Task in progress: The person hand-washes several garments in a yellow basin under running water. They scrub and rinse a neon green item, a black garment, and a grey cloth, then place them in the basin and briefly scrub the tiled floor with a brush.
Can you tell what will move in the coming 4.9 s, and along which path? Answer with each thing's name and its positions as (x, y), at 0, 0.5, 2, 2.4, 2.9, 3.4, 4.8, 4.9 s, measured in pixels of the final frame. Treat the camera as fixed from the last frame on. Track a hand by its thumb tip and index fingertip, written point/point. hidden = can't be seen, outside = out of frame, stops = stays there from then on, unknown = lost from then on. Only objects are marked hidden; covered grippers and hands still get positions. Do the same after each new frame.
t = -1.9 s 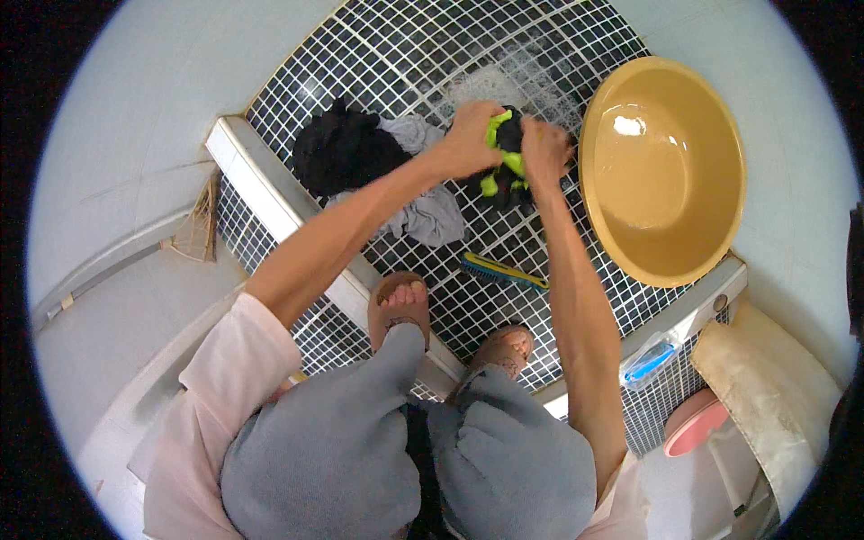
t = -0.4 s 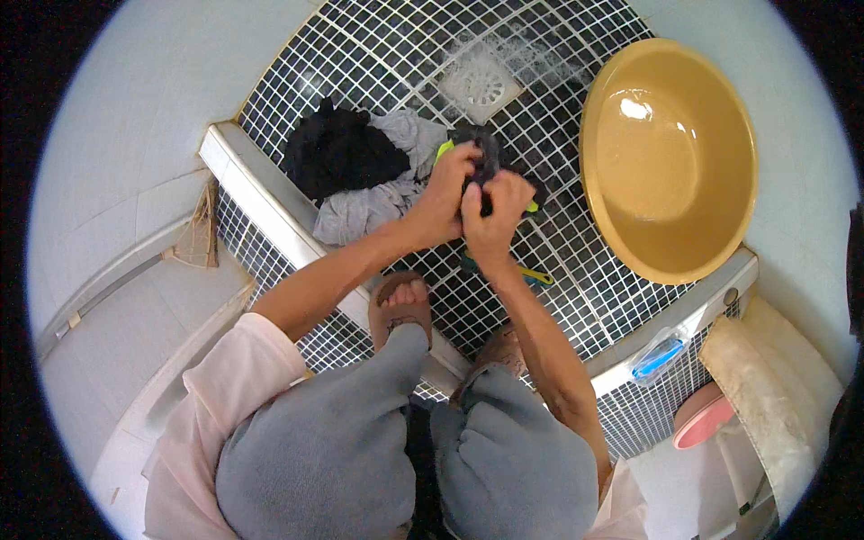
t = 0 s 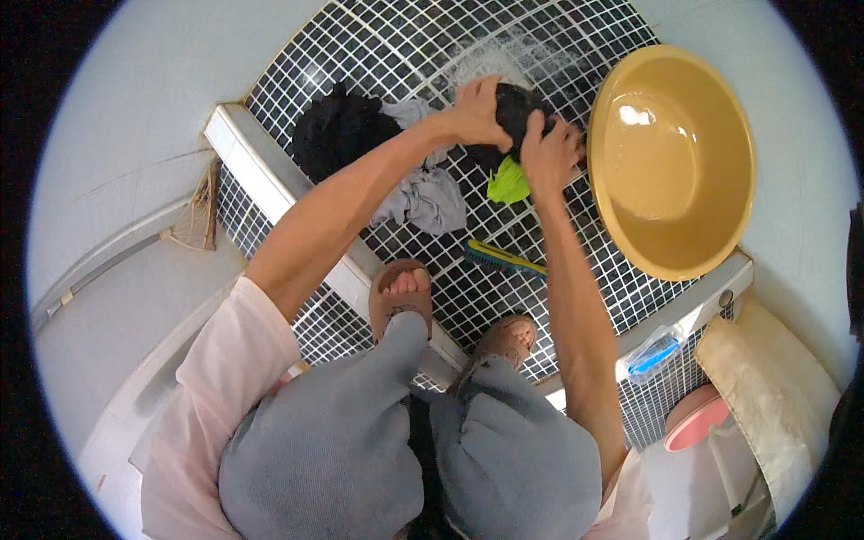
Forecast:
neon green and black garment: (513, 138) (496, 152) (499, 136) (659, 128) (487, 47) stops
yellow plastic basin: (671, 162) (671, 162) (671, 162) (671, 162) (667, 135) (520, 22) stops
left hand: (508, 145)/(498, 77) (483, 155)/(486, 121) (506, 132)/(534, 109) (645, 145)/(635, 129) (494, 154)/(497, 155) (395, 74)/(415, 75) unknown
right hand: (535, 118)/(554, 124) (499, 118)/(510, 123) (558, 96)/(553, 102) (754, 160)/(747, 158) (681, 218)/(680, 216) (580, 98)/(576, 103) (655, 26)/(637, 23) (653, 20)/(634, 25)

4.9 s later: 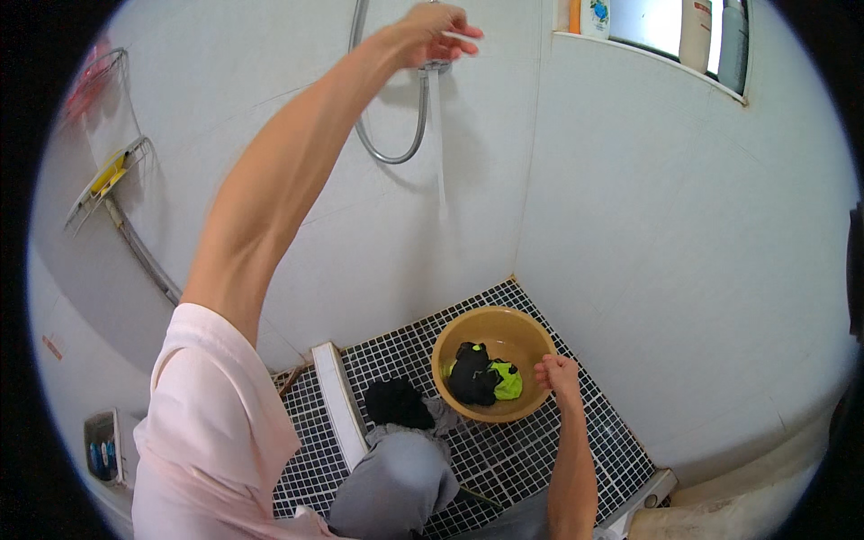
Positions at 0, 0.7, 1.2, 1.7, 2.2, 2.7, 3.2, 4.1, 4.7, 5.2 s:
neon green and black garment: (482, 375) (482, 375) (482, 375) (482, 375) (482, 375) (482, 375) (482, 375) (484, 385) (477, 354) (472, 376)
yellow plastic basin: (494, 363) (494, 363) (494, 363) (494, 363) (494, 363) (494, 363) (494, 363) (476, 367) stops
left hand: (468, 22)/(468, 25) (473, 277)/(472, 283) (459, 294)/(471, 303) (418, 348)/(432, 359) (445, 346)/(458, 360) (473, 345)/(476, 353) (465, 332)/(470, 335) (472, 413)/(477, 383) (480, 331)/(477, 325) (447, 383)/(454, 370)
right hand: (547, 356)/(541, 360) (576, 389)/(577, 389) (457, 308)/(455, 310) (491, 291)/(476, 283) (449, 304)/(451, 306) (436, 345)/(444, 341) (448, 344)/(434, 348) (469, 421)/(471, 417) (469, 420)/(475, 423) (460, 394)/(475, 367)

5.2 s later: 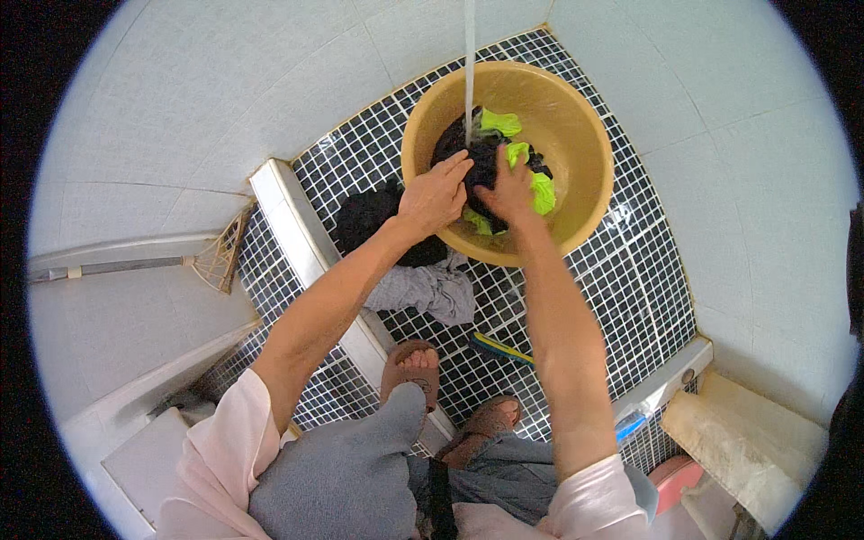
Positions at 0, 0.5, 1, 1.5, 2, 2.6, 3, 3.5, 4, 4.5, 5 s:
neon green and black garment: (494, 167) (506, 178) (517, 152) (503, 168) (506, 171) (551, 126) (504, 176) (503, 175) (499, 183) (551, 129) (518, 200)
left hand: (461, 187)/(470, 163) (473, 188)/(476, 134) (478, 110)/(485, 98) (475, 226)/(488, 164) (460, 225)/(484, 181) (507, 114)/(507, 117) (481, 133)/(466, 112) (483, 223)/(480, 162) (475, 192)/(480, 169) (511, 172)/(503, 159) (477, 180)/(471, 172)
right hand: (477, 195)/(497, 152) (518, 174)/(517, 158) (564, 133)/(576, 122) (493, 230)/(503, 169) (493, 213)/(501, 183) (607, 66)/(583, 72) (559, 157)/(570, 152) (498, 199)/(520, 159) (491, 185)/(513, 163) (635, 22)/(606, 29) (579, 159)/(576, 162)

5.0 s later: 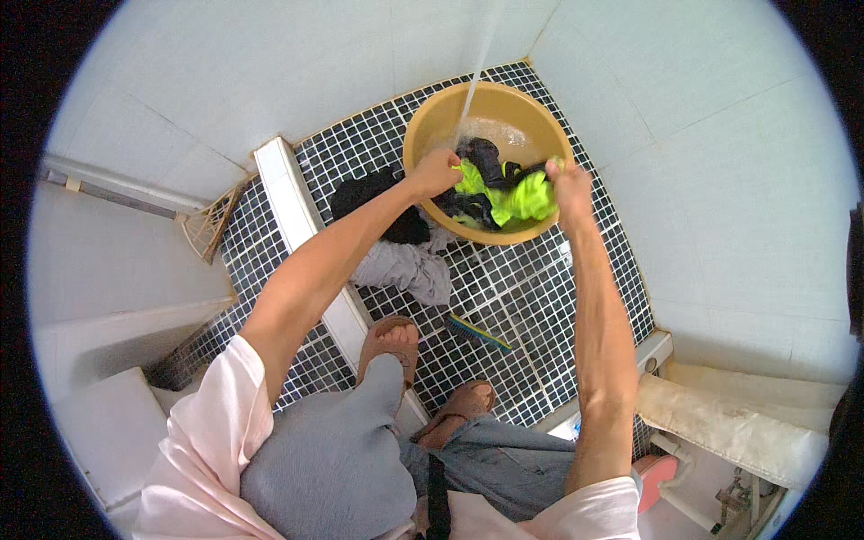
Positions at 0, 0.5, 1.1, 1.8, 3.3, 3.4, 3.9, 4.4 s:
neon green and black garment: (497, 189) (562, 87) (554, 104) (481, 164) (536, 77) (513, 113) (473, 184) (473, 181)
left hand: (461, 176)/(456, 170) (485, 150)/(490, 135) (531, 153)/(513, 139) (497, 89)/(494, 102) outside (488, 42)/(468, 45) (465, 206)/(466, 169) (461, 207)/(465, 197)

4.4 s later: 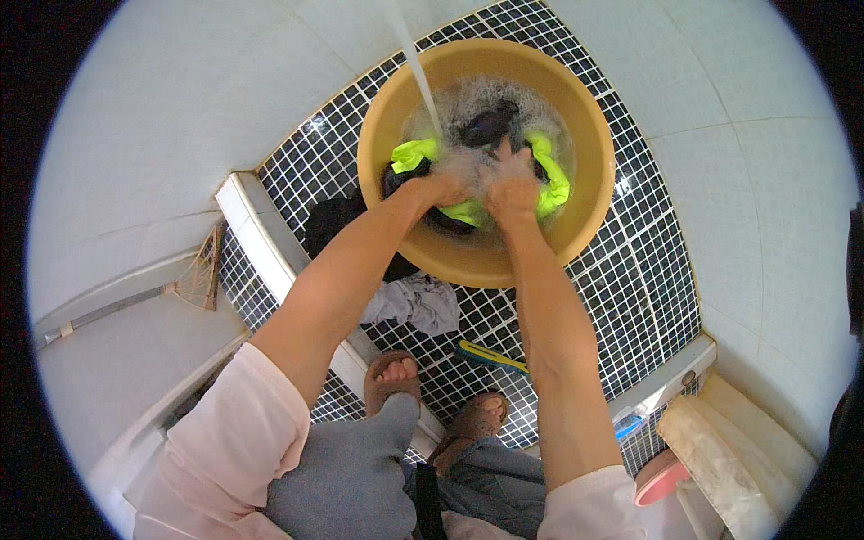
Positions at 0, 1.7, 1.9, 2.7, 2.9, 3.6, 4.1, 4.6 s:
neon green and black garment: (482, 162) (489, 167) (491, 159) (484, 164) (484, 175) (495, 192) (481, 115) (516, 157)
left hand: (472, 195)/(477, 178) (456, 185)/(466, 154) (461, 186)/(470, 155) (444, 192)/(456, 166) (444, 114)/(439, 122) (481, 140)/(462, 150) (540, 140)/(513, 71) (475, 148)/(462, 102)
right hand: (490, 172)/(506, 138) (504, 174)/(521, 151) (487, 190)/(496, 169) (489, 197)/(502, 171) (543, 130)/(537, 127) (534, 183)/(535, 164) unknown

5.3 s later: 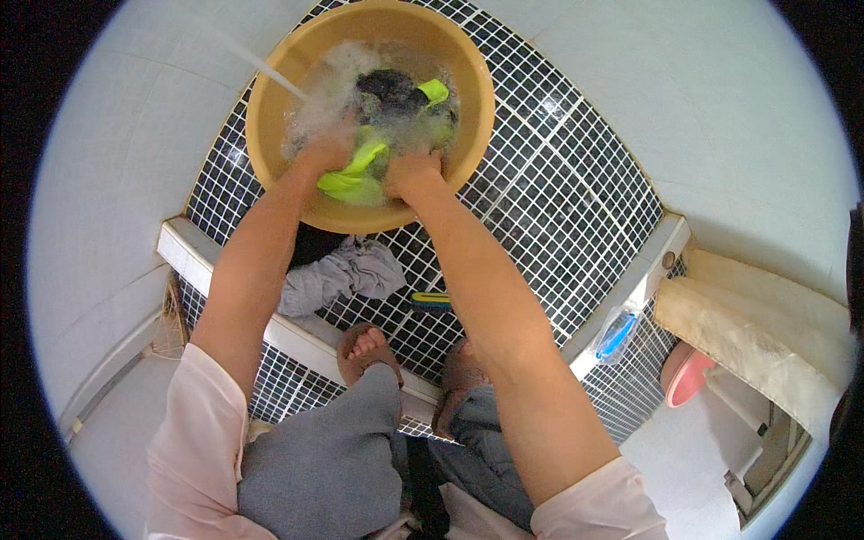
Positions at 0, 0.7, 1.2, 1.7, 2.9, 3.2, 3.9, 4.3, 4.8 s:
neon green and black garment: (381, 132) (185, 407) (365, 116) (363, 117) (190, 227) (357, 113) (343, 103) (416, 72) (576, 203)
right hand: (392, 186)/(399, 164) (271, 2)/outside (397, 127)/(389, 86) (385, 135)/(393, 101) (277, 122)/(206, 75) (430, 6)/(417, 13) (366, 26)/(356, 39) (449, 8)/(448, 23) (573, 175)/(584, 163)

